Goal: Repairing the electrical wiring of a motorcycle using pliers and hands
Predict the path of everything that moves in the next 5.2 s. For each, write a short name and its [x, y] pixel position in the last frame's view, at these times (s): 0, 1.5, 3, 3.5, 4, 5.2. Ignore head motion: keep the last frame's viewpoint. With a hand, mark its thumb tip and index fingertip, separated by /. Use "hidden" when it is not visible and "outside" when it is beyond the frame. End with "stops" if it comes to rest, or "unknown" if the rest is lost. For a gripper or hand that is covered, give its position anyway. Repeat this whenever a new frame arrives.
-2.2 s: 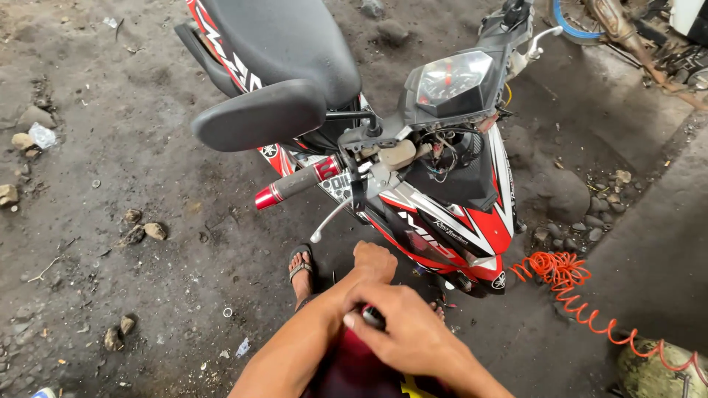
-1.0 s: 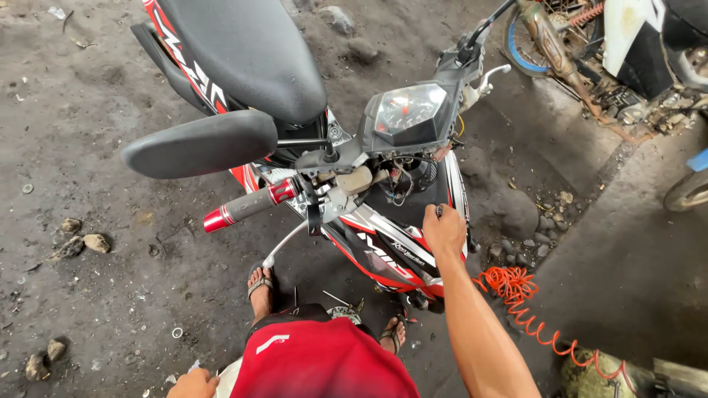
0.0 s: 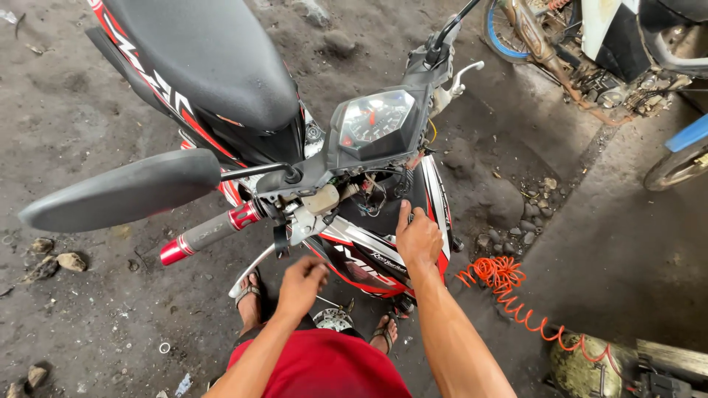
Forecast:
left hand: [326, 267]/[328, 261] [360, 220]/[345, 204] [370, 238]/[371, 239] [373, 240]/[377, 237] [376, 243]/[379, 243] [377, 245]/[375, 242]
right hand: [405, 204]/[410, 221] [407, 202]/[408, 219] [407, 203]/[412, 224] [404, 213]/[409, 229] [406, 214]/[416, 229] [404, 208]/[403, 193]

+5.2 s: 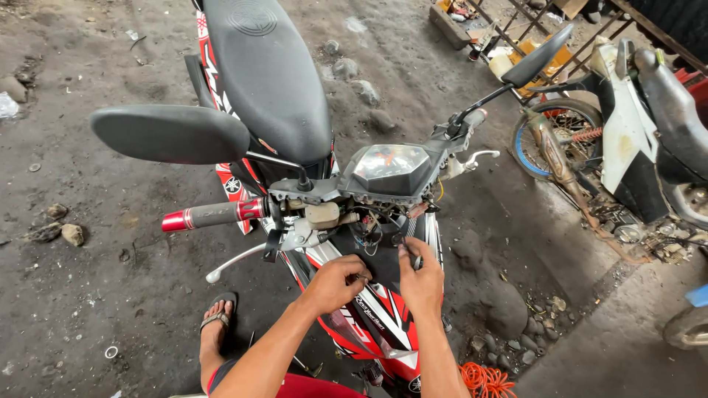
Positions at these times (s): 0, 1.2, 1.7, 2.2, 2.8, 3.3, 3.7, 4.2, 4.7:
dark-handled pliers: [417, 262] [417, 295] stops
right hand: [402, 254]/[405, 239] [405, 280]/[416, 262] [414, 283]/[417, 264] stops

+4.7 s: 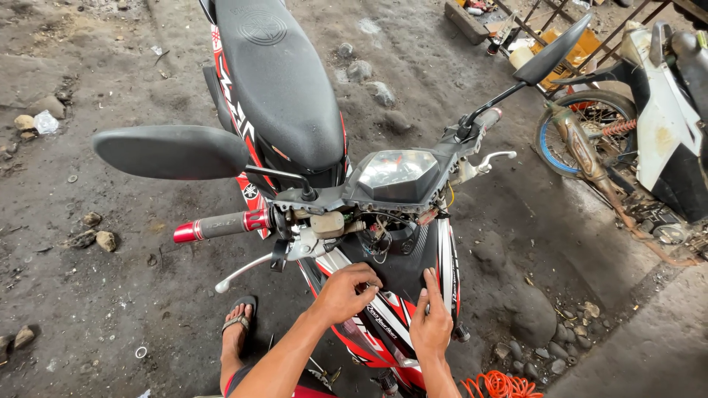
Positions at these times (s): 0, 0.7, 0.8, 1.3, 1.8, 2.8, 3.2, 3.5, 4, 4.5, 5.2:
dark-handled pliers: [427, 307] [427, 308] [428, 308] [428, 306] [427, 308] [428, 309] [427, 309] [427, 308] [436, 290] [408, 302] [399, 300]
left hand: [374, 289]/[381, 289] [374, 288]/[381, 288] [375, 289]/[381, 288] [376, 288]/[382, 288] [376, 289]/[382, 288] [375, 289]/[382, 288] [376, 289]/[382, 289] [374, 280]/[379, 278] [359, 235]/[358, 227] [369, 238]/[366, 229] [371, 245]/[379, 238]
right hand: [425, 293]/[427, 272] [425, 293]/[428, 271] [425, 293]/[428, 272] [425, 293]/[428, 272] [425, 293]/[428, 272] [425, 293]/[428, 272] [425, 293]/[428, 272] [424, 293]/[427, 273] [418, 273]/[426, 259] [401, 243]/[399, 236] [387, 244]/[393, 236]

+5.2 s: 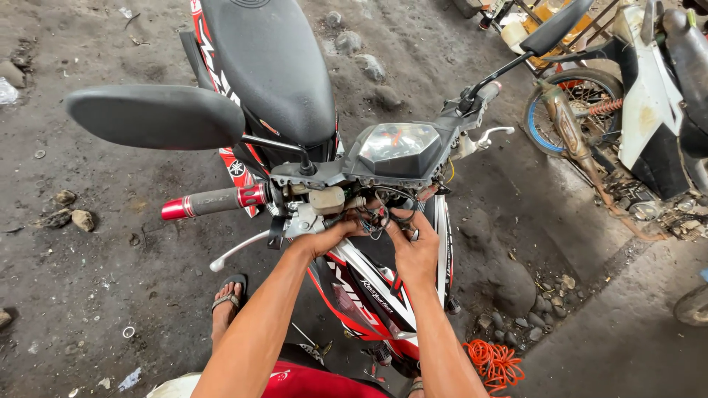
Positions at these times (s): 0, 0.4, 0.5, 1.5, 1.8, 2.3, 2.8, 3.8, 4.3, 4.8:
dark-handled pliers: [399, 276] [402, 234] [402, 240] [404, 240] [399, 236] [402, 241] [401, 242] [426, 248] [406, 289] [394, 283]
left hand: [370, 222]/[377, 215] [369, 221]/[379, 209] [366, 224]/[376, 213] [367, 226]/[368, 223] [367, 221]/[367, 221] [365, 229]/[367, 229] [368, 218]/[372, 220] [361, 222]/[368, 221] [358, 229]/[358, 219] [366, 218]/[370, 208]
right hand: [388, 220]/[393, 212] [381, 219]/[393, 215] [385, 217]/[396, 216] [383, 219]/[394, 219] [377, 217]/[390, 214] [381, 222]/[390, 214] [384, 224]/[389, 216] [404, 230]/[407, 228] [403, 238]/[392, 225] [392, 230]/[389, 227]

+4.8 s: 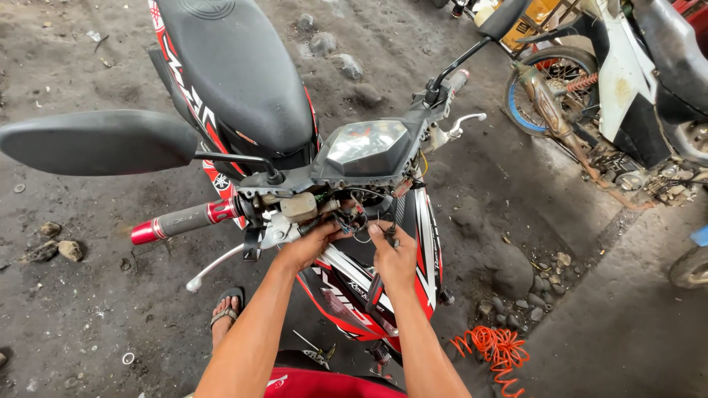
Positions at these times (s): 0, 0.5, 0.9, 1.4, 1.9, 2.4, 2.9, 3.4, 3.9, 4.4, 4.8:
dark-handled pliers: [378, 281] [389, 278] [403, 285] [403, 287] [407, 291] [387, 258] stops
thin white wire: [362, 237] [358, 243] [355, 246] [369, 262] [350, 238] [334, 220] [343, 220] [345, 219] stops
left hand: [346, 219]/[350, 208] [334, 239]/[334, 233] [366, 275]/[369, 252] [375, 269]/[378, 268] [344, 247]/[349, 238] [337, 222]/[336, 218] [346, 223]/[343, 224] [347, 223]/[344, 228] stops
right hand: [372, 228]/[368, 225] [375, 244]/[379, 226] [375, 261]/[379, 254] [390, 260]/[391, 276] [403, 232]/[394, 234] [355, 214]/[360, 196] [358, 211]/[353, 201] [353, 209]/[354, 201] [353, 210]/[354, 203] stops

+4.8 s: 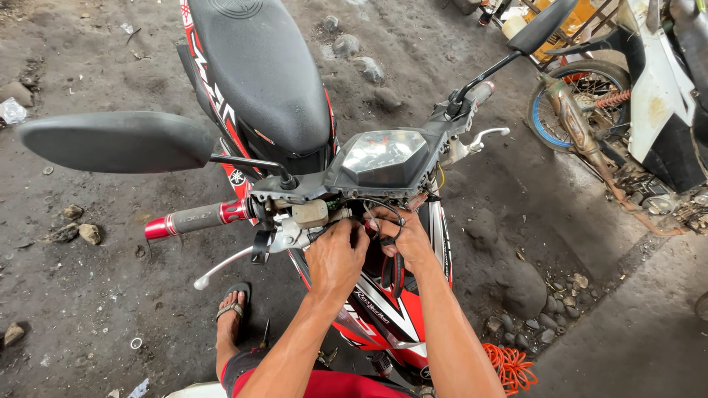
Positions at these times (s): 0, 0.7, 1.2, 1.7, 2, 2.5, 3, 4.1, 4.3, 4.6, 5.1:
dark-handled pliers: [393, 268] [393, 266] [395, 265] [396, 265] [397, 267] [412, 291] [402, 294] [410, 281] [412, 277] [395, 275] [382, 278]
thin white wire: [358, 224] [359, 226] [360, 224] [360, 226] [363, 227] [366, 268] [369, 279] [353, 234] [358, 229] stops
left hand: [361, 229]/[356, 232] [361, 232]/[357, 233] [362, 230]/[358, 231] [364, 233]/[356, 226] [363, 231]/[362, 230] [370, 276]/[366, 274] [364, 283]/[368, 278] [348, 243]/[347, 238] [353, 237]/[350, 234] [353, 238]/[349, 239] [356, 239]/[352, 243]
right hand: [368, 223]/[367, 215] [370, 221]/[368, 213] [368, 222]/[368, 215] [368, 222]/[368, 215] [370, 221]/[369, 214] [399, 275]/[397, 259] [383, 275]/[383, 284] [406, 224]/[402, 226] [391, 221]/[395, 217] [376, 219]/[374, 211] [367, 217]/[370, 211]

